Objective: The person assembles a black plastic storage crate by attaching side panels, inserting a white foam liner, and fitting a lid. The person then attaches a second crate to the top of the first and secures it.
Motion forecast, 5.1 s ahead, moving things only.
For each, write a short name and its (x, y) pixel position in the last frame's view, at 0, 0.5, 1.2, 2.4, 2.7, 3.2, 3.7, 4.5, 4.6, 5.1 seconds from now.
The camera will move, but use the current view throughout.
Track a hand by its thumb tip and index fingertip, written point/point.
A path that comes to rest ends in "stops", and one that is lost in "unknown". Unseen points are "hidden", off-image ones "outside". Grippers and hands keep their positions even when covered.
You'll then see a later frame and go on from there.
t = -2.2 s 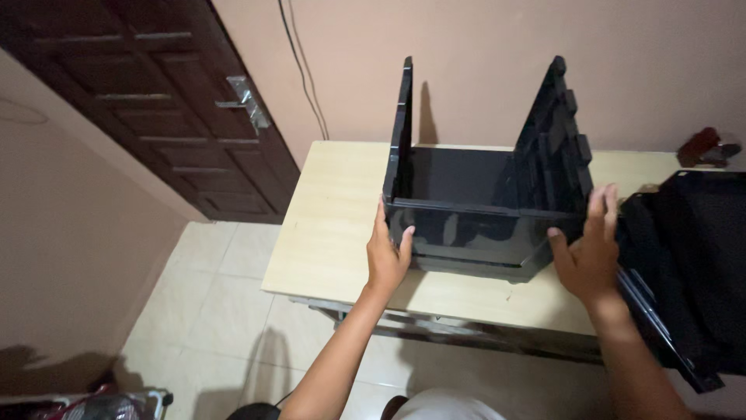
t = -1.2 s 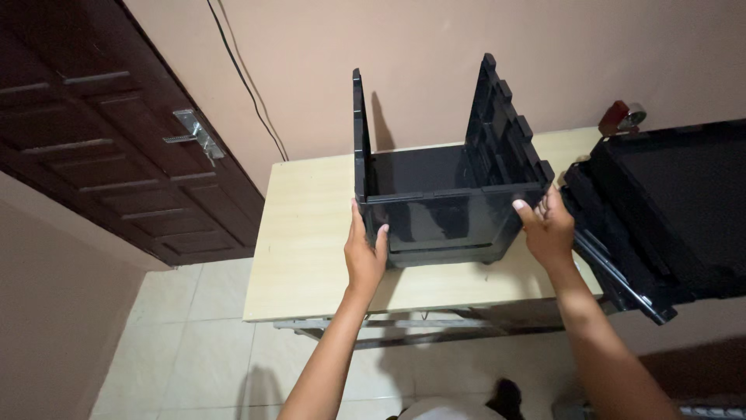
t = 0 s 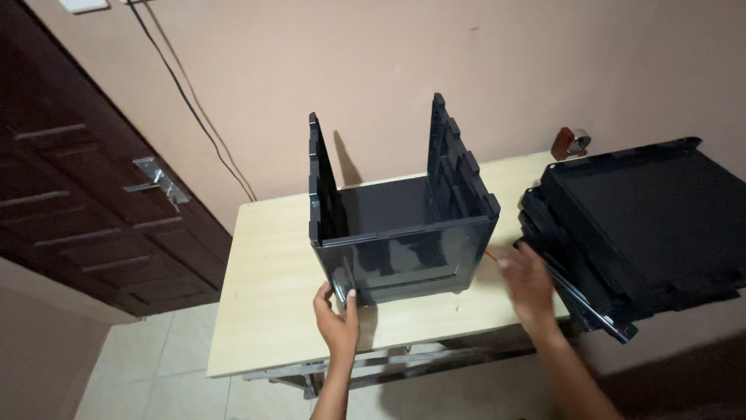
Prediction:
black plastic crate body: (394, 228) (405, 266) stops
black plastic lid panel: (653, 222) (670, 222) (667, 209) (552, 151) (443, 164) (393, 148) (394, 142) (396, 140) (396, 141) (397, 147)
left hand: (351, 293)/(327, 284) (367, 331)/(341, 321) (368, 336)/(347, 324) (375, 275)/(337, 228) (343, 236)/(325, 202) (312, 213)/(302, 186) (315, 207)/(306, 183) (325, 218)/(311, 188) (324, 219)/(310, 190) (324, 211)/(314, 185)
right hand: (505, 263)/(521, 248) (684, 295)/(665, 318) (688, 275)/(679, 281) (649, 280)/(624, 253) (572, 229)/(550, 217) (521, 177)/(503, 184) (516, 171)/(503, 179) (507, 184)/(491, 172) (507, 184)/(490, 174) (501, 183)/(485, 181)

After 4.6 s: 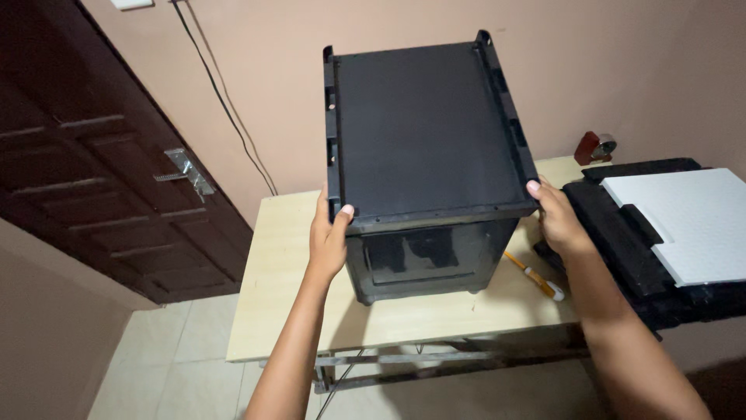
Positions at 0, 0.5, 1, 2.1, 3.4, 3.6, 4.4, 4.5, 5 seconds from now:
black plastic crate body: (427, 257) (427, 257) (427, 257) (427, 257) (405, 260) (374, 270) (346, 250) (345, 247) (347, 239)
black plastic lid panel: (422, 134) (423, 139) (420, 143) (420, 152) (405, 159) (388, 166) (381, 170) stops
left hand: (346, 209)/(333, 180) (346, 201)/(337, 175) (348, 204)/(337, 181) (348, 205)/(338, 184) (344, 244)/(304, 219) (312, 238)/(275, 210) (431, 270)/(410, 246) stops
right hand: (532, 183)/(515, 173) (526, 183)/(510, 180) (527, 181)/(510, 182) (528, 182)/(510, 187) (492, 246)/(489, 237) (452, 264)/(459, 244) (432, 275)/(435, 236) stops

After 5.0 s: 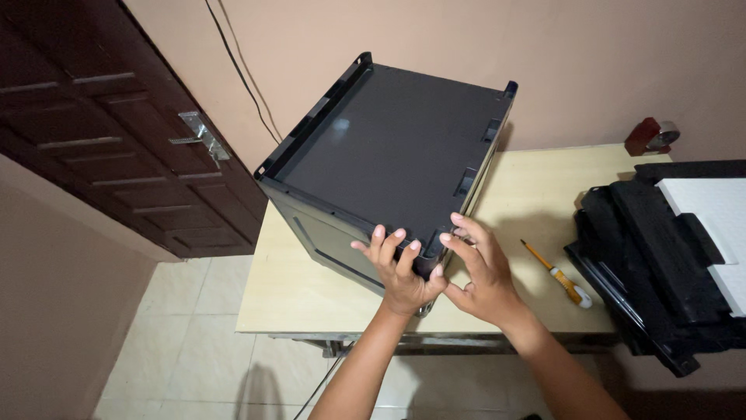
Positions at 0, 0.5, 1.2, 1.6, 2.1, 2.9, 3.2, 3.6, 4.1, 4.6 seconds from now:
black plastic crate body: (340, 243) (342, 251) (352, 254) (369, 258) (388, 259) (433, 267) (392, 262) (372, 252) (387, 250) (425, 241)
black plastic lid panel: (393, 149) (391, 151) (397, 150) (410, 140) (419, 143) (412, 146) (414, 149) (412, 151) (411, 137) (415, 134)
left hand: (442, 266)/(418, 245) (438, 258)/(420, 243) (433, 264)/(426, 248) (439, 262)/(434, 249) (439, 264)/(435, 248) (419, 258)/(402, 227) (334, 215)/(317, 189) (301, 206)/(282, 163) (314, 214)/(294, 182) (347, 234)/(329, 211)
right hand: (434, 271)/(443, 237) (437, 265)/(440, 237) (440, 250)/(439, 239) (450, 252)/(448, 239) (449, 250)/(446, 236) (441, 278)/(453, 236) (428, 272)/(459, 230) (428, 271)/(476, 225) (458, 250)/(500, 206) (498, 216)/(529, 165)

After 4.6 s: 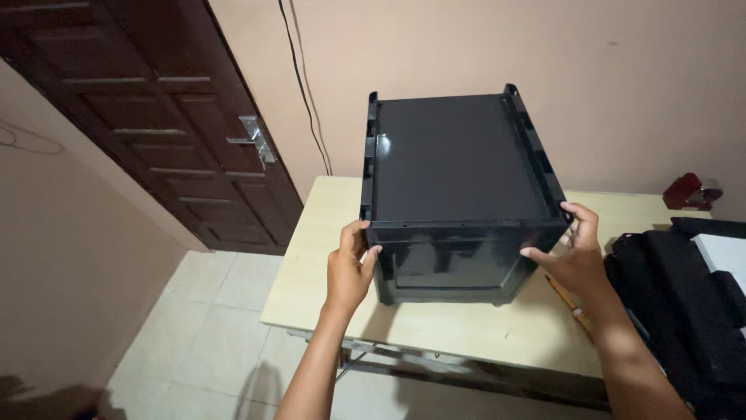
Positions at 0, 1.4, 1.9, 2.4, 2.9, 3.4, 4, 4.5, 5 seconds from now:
black plastic crate body: (452, 262) (472, 266) (464, 265) (463, 253) (438, 246) (436, 251) (420, 241) (449, 248) (459, 242)
black plastic lid panel: (455, 161) (462, 164) (460, 165) (452, 160) (442, 162) (441, 166) (465, 167) (495, 171) (505, 167)
left hand: (378, 246)/(365, 222) (395, 261)/(379, 240) (396, 263)/(364, 231) (393, 263)/(383, 244) (387, 262)/(381, 247) (387, 263)/(380, 247) (452, 289)/(443, 269) (489, 275)/(493, 230) (498, 276)/(507, 235)
right hand: (526, 249)/(562, 204) (539, 247)/(572, 202) (527, 251)/(587, 216) (389, 266)/(398, 227) (386, 252)/(395, 230) (389, 258)/(401, 233) (457, 271)/(467, 255) (508, 281)/(524, 258) (505, 278)/(523, 255)

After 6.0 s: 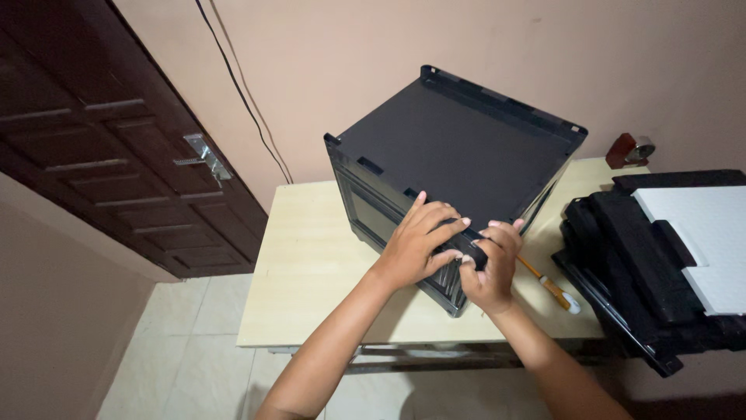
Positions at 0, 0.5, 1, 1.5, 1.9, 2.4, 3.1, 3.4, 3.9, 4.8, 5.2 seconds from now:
black plastic crate body: (425, 233) (425, 243) (425, 239) (426, 241) (429, 256) (438, 255) (427, 265) (420, 273) (414, 252) (446, 255) (446, 260)
black plastic lid panel: (455, 155) (454, 153) (461, 150) (460, 153) (428, 157) (421, 168) (431, 164) (437, 174) (438, 151) (446, 156) (452, 160)
left hand: (459, 256)/(465, 221) (440, 246)/(426, 195) (331, 141)/(332, 139) (336, 149)/(342, 154) (329, 212)/(320, 215) (383, 256)/(356, 253) (312, 185)/(289, 169) (315, 169)/(315, 160) (321, 195)/(315, 186) (365, 235)/(351, 218) (369, 237)/(362, 209)
right hand: (469, 255)/(476, 244) (461, 268)/(490, 244) (448, 312)/(471, 306) (467, 311)/(471, 303) (495, 278)/(493, 276) (494, 243)/(494, 231) (438, 298)/(435, 289) (444, 298)/(438, 291) (485, 258)/(475, 255) (522, 223)/(516, 223) (531, 236)/(564, 203)

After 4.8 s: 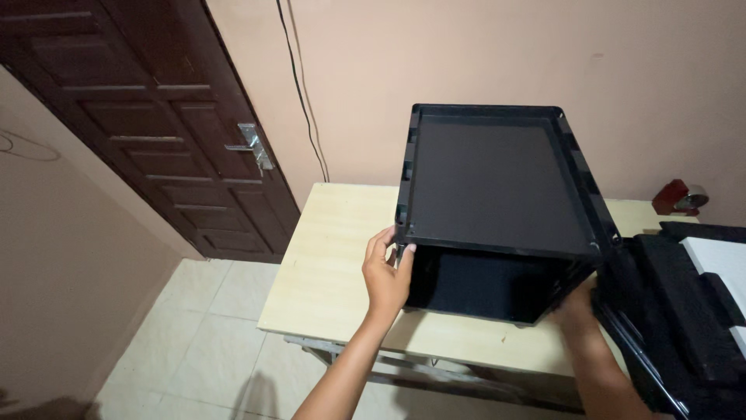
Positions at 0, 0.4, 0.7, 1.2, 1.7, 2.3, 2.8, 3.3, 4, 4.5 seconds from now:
white door panel with black handle: (723, 280) (723, 280) (723, 280) (723, 280) outside outside outside outside outside outside
left hand: (411, 246)/(399, 227) (415, 248)/(414, 219) (414, 247)/(410, 222) (411, 246)/(405, 219) (429, 270)/(382, 243) (479, 331)/(445, 300) (589, 396)/(574, 355) outside outside/(389, 412) outside
right hand: (567, 256)/(559, 254) (584, 270)/(627, 240) (601, 265)/(622, 243) (597, 265)/(617, 242) outside (720, 303)/(738, 306) (671, 365)/(694, 364) outside outside outside

